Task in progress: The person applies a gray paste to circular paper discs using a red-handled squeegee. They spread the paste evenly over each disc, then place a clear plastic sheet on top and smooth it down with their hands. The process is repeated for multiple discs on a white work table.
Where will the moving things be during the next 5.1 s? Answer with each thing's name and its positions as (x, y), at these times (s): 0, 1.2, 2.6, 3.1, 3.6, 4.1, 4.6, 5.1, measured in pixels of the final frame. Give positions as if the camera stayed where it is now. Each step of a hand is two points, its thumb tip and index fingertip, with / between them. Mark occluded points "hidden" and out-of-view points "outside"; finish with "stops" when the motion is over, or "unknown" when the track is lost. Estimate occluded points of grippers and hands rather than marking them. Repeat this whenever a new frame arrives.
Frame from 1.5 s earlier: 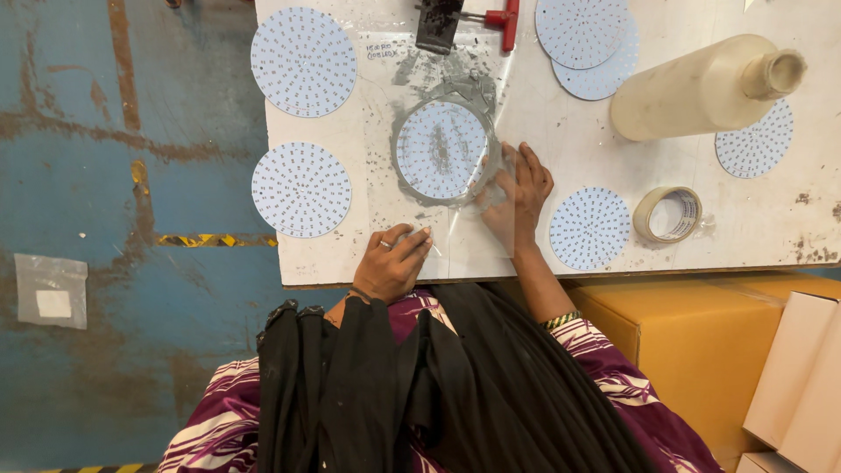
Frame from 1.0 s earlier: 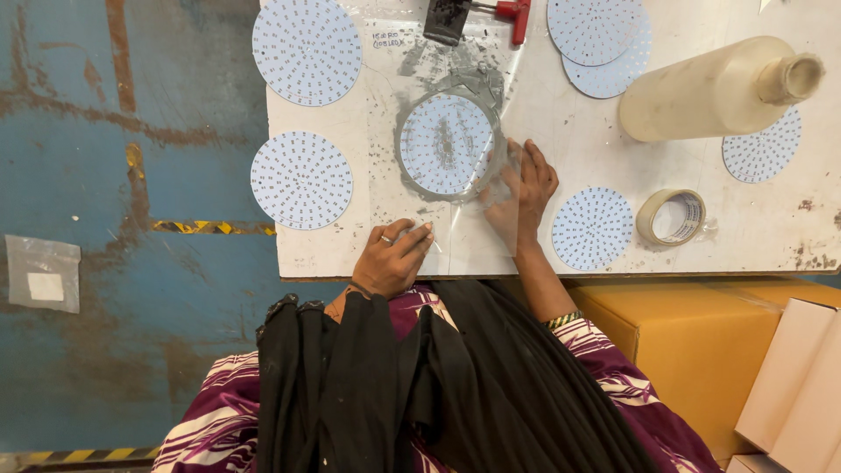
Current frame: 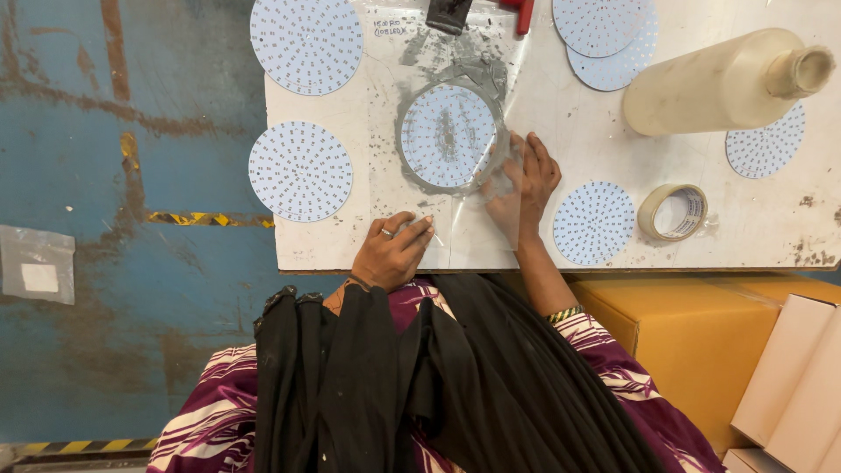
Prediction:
right hand: (489, 182)/(496, 161) (487, 178)/(497, 155) (488, 180)/(498, 164) (510, 169)/(509, 153) (496, 174)/(501, 156) (494, 171)/(499, 153) (494, 172)/(498, 152) (543, 157)/(544, 137)

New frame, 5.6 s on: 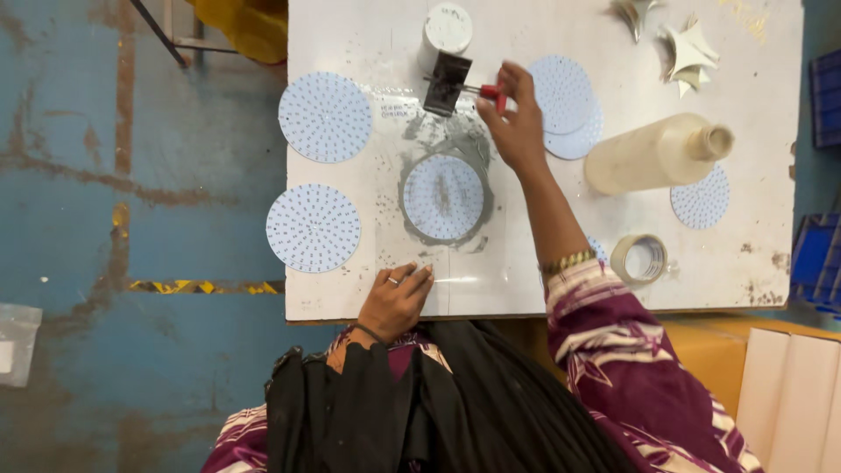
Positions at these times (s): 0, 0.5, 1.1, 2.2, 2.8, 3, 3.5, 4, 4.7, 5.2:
black flat scraper: (447, 84) (432, 116) (463, 145) (436, 253) (442, 216) (447, 240) (438, 168) (460, 243) (456, 195) (456, 179)
right hand: (479, 102)/(508, 64) (454, 110)/(457, 106) (485, 137)/(479, 132) (468, 248)/(448, 243) (470, 205)/(444, 202) (477, 243)/(460, 236) (468, 173)/(447, 165) (474, 253)/(465, 233) (484, 190)/(461, 187) (483, 178)/(465, 172)

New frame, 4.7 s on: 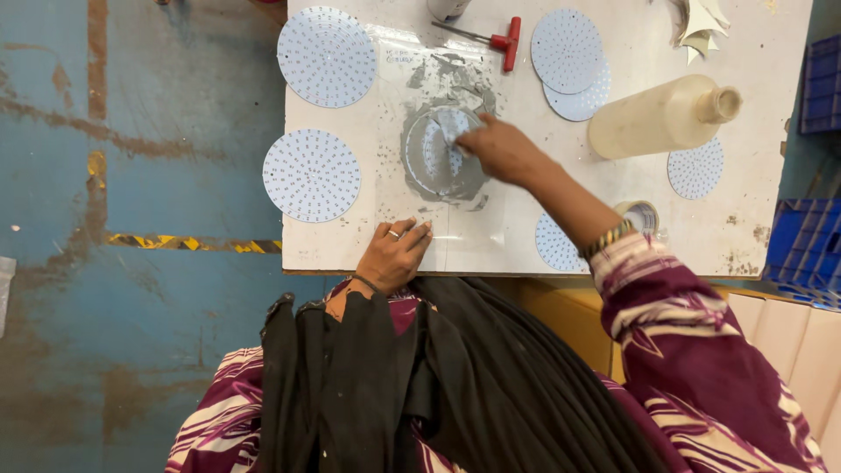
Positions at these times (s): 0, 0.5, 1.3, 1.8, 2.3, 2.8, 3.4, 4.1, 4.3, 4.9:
black flat scraper: (460, 143) (463, 124) (428, 106) (445, 200) (431, 121) (468, 171) (451, 142) (448, 157) (433, 123) (444, 139)
right hand: (482, 147)/(459, 143) (483, 133)/(464, 126) (450, 109)/(430, 104) (454, 200)/(439, 196) (443, 112)/(426, 116) (493, 180)/(468, 170) (475, 154)/(450, 142) (466, 175)/(441, 179) (448, 116)/(437, 122) (459, 143)/(436, 140)

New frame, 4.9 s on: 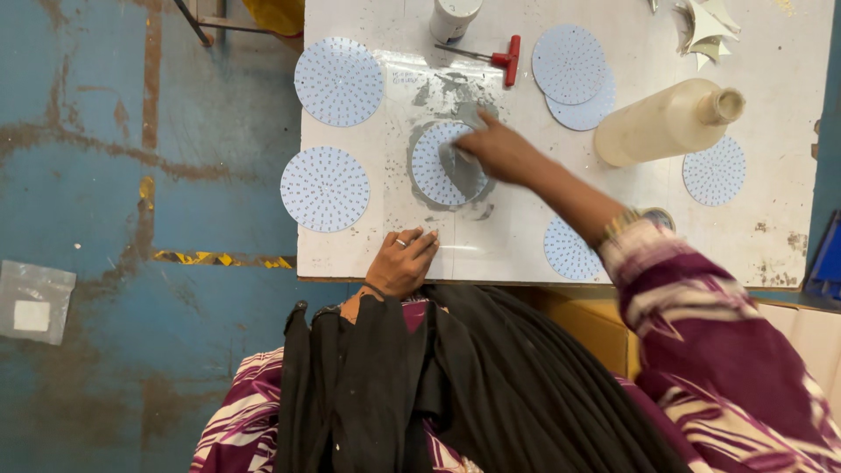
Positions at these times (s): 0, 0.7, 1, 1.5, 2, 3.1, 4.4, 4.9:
black flat scraper: (461, 150) (472, 154) (475, 117) (471, 112) (479, 37) stops
clear plastic stencil sheet: (449, 167) (454, 174) (453, 173) (451, 173) (442, 174) (496, 101) (523, 146) (527, 140)
pale blue patterned disc: (449, 163) (449, 163) (449, 163) (449, 163) (449, 163) (455, 194) (497, 238) (487, 254)
left hand: (426, 256)/(435, 242) (428, 258)/(436, 246) (427, 257)/(433, 247) (424, 260)/(432, 248) (423, 255)/(430, 244) (460, 121)/(467, 117) (501, 178)/(501, 177) (502, 179)/(501, 178)
right hand: (476, 152)/(452, 150) (491, 149)/(465, 152) (478, 143)/(464, 139) (487, 122)/(462, 117) (516, 36)/outside (439, 171)/(436, 149) (507, 212)/(514, 193) (522, 293)/(520, 282)

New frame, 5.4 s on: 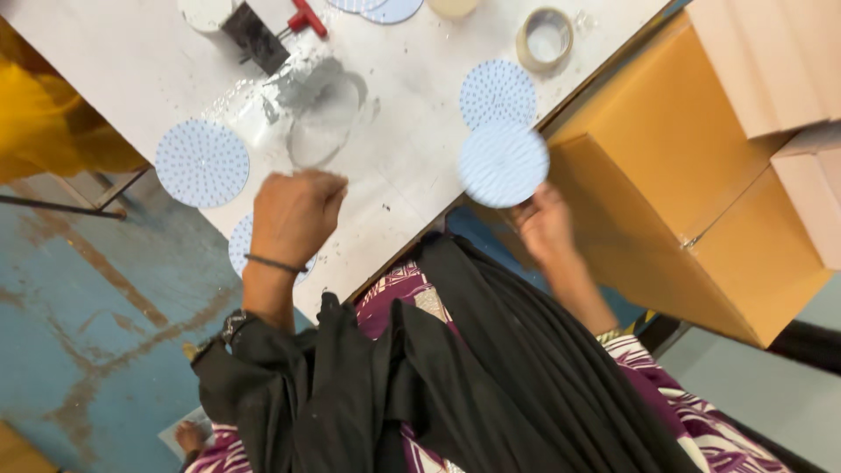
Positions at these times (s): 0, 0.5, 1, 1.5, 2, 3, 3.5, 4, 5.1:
clear plastic stencil sheet: (319, 121) (334, 112) (334, 104) (323, 73) (302, 70) (328, 128) (350, 147) stops
pale blue patterned disc: (503, 163) outside stops
pale blue patterned disc: (355, 4) (355, 4) (355, 4) (355, 4) outside (403, 148) (398, 151) (371, 158) (358, 150)
left hand: (344, 191)/(344, 187) (366, 195)/(362, 191) (356, 174)/(353, 170) (305, 126)/(302, 121) (287, 121)/(286, 116) (343, 176)/(343, 173) (386, 238)/(384, 212) (393, 232)/(388, 217) (396, 235)/(391, 219)
right hand: (542, 187)/(534, 177) outside outside (405, 94)/(400, 48) (355, 35)/outside (416, 201)/(398, 176) (430, 168)/(421, 129) (408, 170)/(397, 137) (403, 153)/(388, 123)

